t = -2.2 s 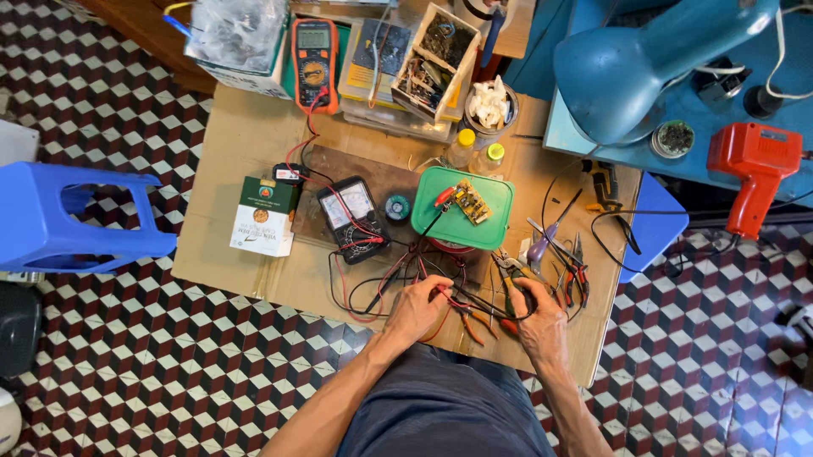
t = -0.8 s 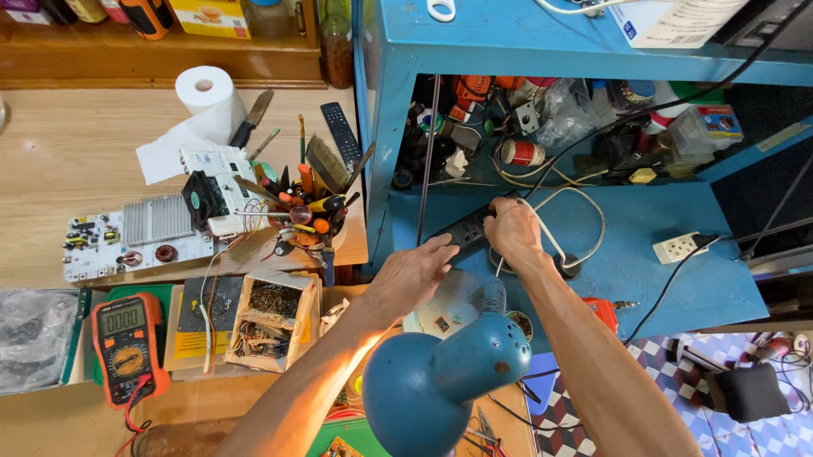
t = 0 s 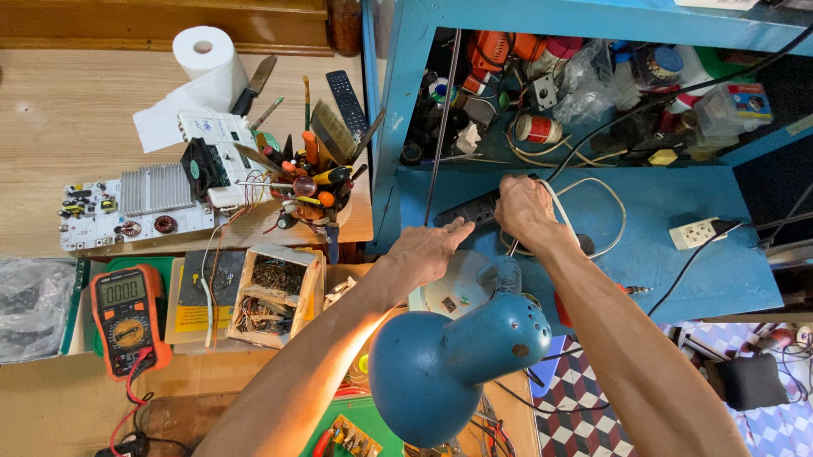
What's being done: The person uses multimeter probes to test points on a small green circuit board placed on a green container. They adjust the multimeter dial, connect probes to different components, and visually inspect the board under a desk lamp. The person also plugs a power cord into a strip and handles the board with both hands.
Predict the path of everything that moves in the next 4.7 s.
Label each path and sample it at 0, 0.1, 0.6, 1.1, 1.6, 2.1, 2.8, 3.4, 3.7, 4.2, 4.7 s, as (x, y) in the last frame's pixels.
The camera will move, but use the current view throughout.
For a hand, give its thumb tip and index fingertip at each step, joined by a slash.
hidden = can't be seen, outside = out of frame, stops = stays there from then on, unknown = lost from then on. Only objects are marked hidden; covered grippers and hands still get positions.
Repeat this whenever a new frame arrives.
small green circuit board: (354, 439) (354, 439) (354, 439) (354, 439) (369, 433) (375, 442) (365, 439) (369, 444) stops
black power plug with cord: (507, 194) (506, 193) (551, 221) hidden hidden hidden hidden hidden hidden hidden hidden
red alligator clip lead: (323, 442) (323, 442) (323, 442) (323, 442) (343, 448) outside (344, 455) outside outside outside outside
black alligator clip lead: (322, 448) (322, 448) (322, 448) (322, 448) (352, 446) (364, 452) outside (367, 451) outside outside hidden
left hand: (438, 252)/(472, 220) (437, 253)/(471, 223) (456, 242)/(485, 218) (307, 372)/(306, 368) (350, 435)/(352, 440) outside outside/(351, 451) outside outside outside/(256, 451) outside/(341, 438)
right hand: (498, 198)/(506, 192) (499, 198)/(506, 193) (550, 228)/(559, 219) (469, 415)/(483, 388) (356, 449)/outside outside outside outside outside outside outside

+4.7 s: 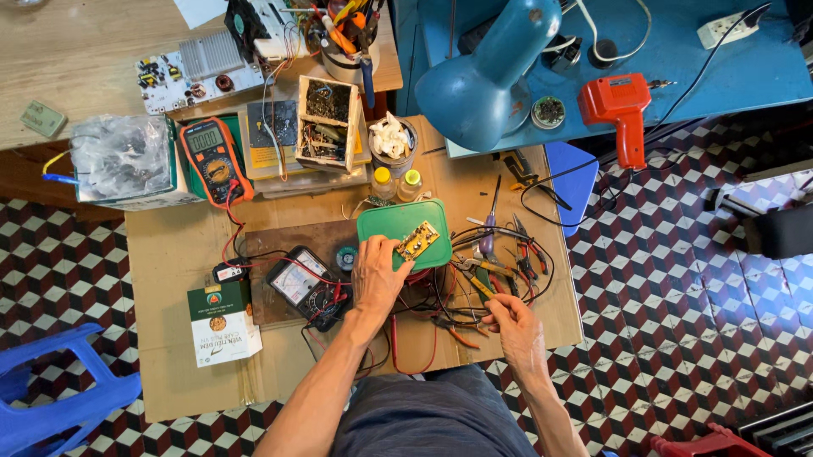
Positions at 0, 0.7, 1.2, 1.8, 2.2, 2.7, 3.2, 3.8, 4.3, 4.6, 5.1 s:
small green circuit board: (417, 240) (444, 211) (443, 183) (428, 180) (425, 180) (435, 195) stops
left hand: (411, 264)/(397, 240) (426, 237)/(418, 211) (421, 202)/(420, 171) (430, 200)/(415, 165) (428, 198)/(414, 169) (412, 187)/(416, 199) (410, 189)/(414, 210) stops
right hand: (494, 302)/(489, 297) (464, 226)/(462, 190) (460, 201)/(463, 181) (453, 198)/(457, 177) (455, 199)/(455, 188) (461, 197)/(457, 218) (461, 199)/(459, 217) (459, 194)/(455, 206) stops

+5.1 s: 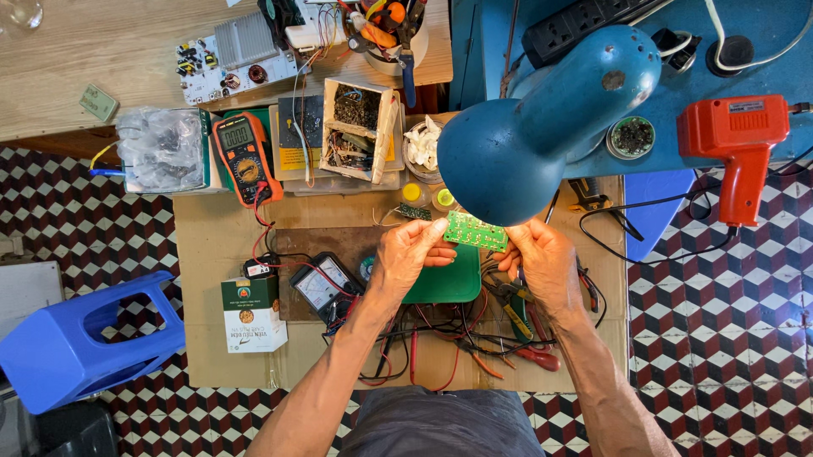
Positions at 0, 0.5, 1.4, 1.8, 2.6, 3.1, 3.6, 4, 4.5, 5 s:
small green circuit board: (476, 232) (475, 230) (475, 236) (475, 239) (466, 237) (470, 240) (470, 239) (469, 242) (469, 245) (472, 254)
left hand: (441, 222)/(450, 233) (439, 222)/(448, 233) (461, 234)/(461, 223) (461, 239)/(462, 227) (458, 241)/(459, 226) (462, 240)/(468, 235) (463, 241)/(466, 230) (461, 241)/(466, 235) (459, 241)/(464, 240) (458, 250)/(466, 250)
right hand: (513, 224)/(500, 239) (513, 222)/(500, 235) (509, 225)/(496, 238) (506, 230)/(495, 242) (498, 225)/(489, 226) (498, 226)/(489, 226) (498, 226)/(491, 225) (497, 226)/(489, 224) (499, 228)/(487, 230) (499, 234)/(487, 231)

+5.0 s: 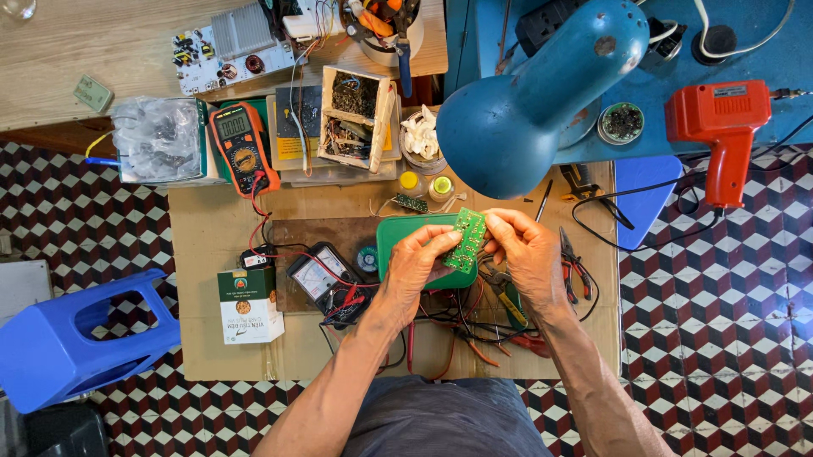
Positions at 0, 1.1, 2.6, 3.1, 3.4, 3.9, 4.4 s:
small green circuit board: (466, 240) (471, 231) (465, 236) (464, 235) (462, 235) (459, 235) (461, 214)
left hand: (453, 236)/(460, 236) (453, 230)/(466, 224) (450, 232)/(458, 229) (448, 232)/(458, 229) (449, 230)/(457, 229) (448, 230)/(455, 230) (455, 236)/(452, 221)
right hand: (492, 220)/(480, 217) (492, 232)/(462, 228) (494, 223)/(481, 217) (492, 222)/(476, 219) (492, 223)/(477, 219) (488, 224)/(475, 220) (503, 212)/(480, 208)

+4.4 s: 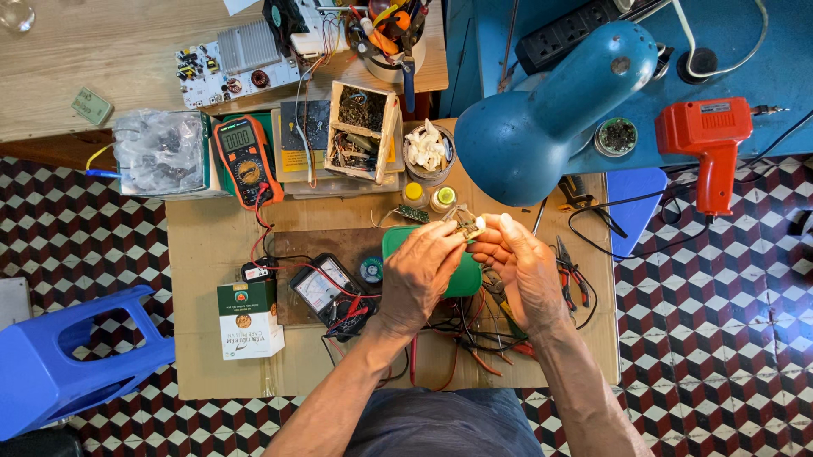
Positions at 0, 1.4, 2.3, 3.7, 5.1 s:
small green circuit board: (466, 226) (452, 219) (479, 243) (477, 238) (443, 259)
left hand: (461, 247)/(458, 232) (440, 224)/(418, 191) (450, 231)/(461, 228) (444, 224)/(459, 229) (441, 285)/(442, 233)
right hand: (506, 223)/(483, 220) (485, 225)/(481, 212) (485, 215)/(485, 204) (507, 224)/(493, 212) (502, 279)/(502, 272)

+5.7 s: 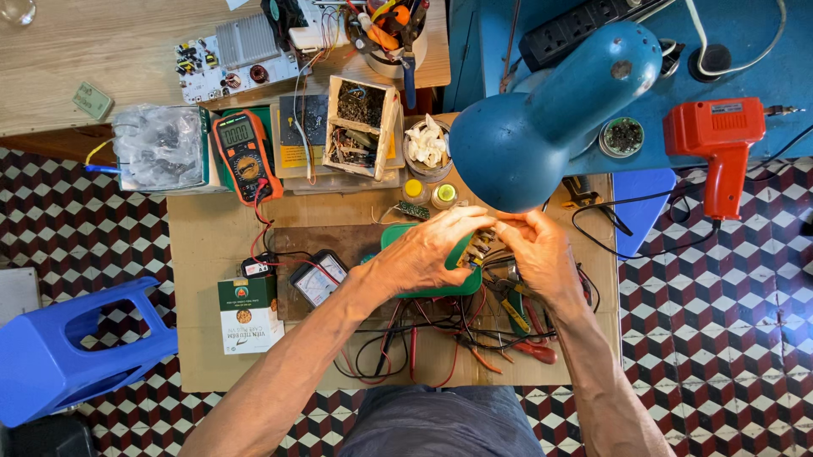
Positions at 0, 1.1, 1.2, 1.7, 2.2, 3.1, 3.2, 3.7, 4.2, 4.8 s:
small green circuit board: (478, 246) (455, 216) (454, 216) (453, 217) stops
left hand: (468, 272)/(493, 218) (451, 236)/(443, 195) (450, 235)/(442, 192) (449, 236)/(441, 187) (451, 236)/(446, 186) (449, 236)/(441, 189) (450, 237)/(441, 190) (450, 241)/(440, 194) stops

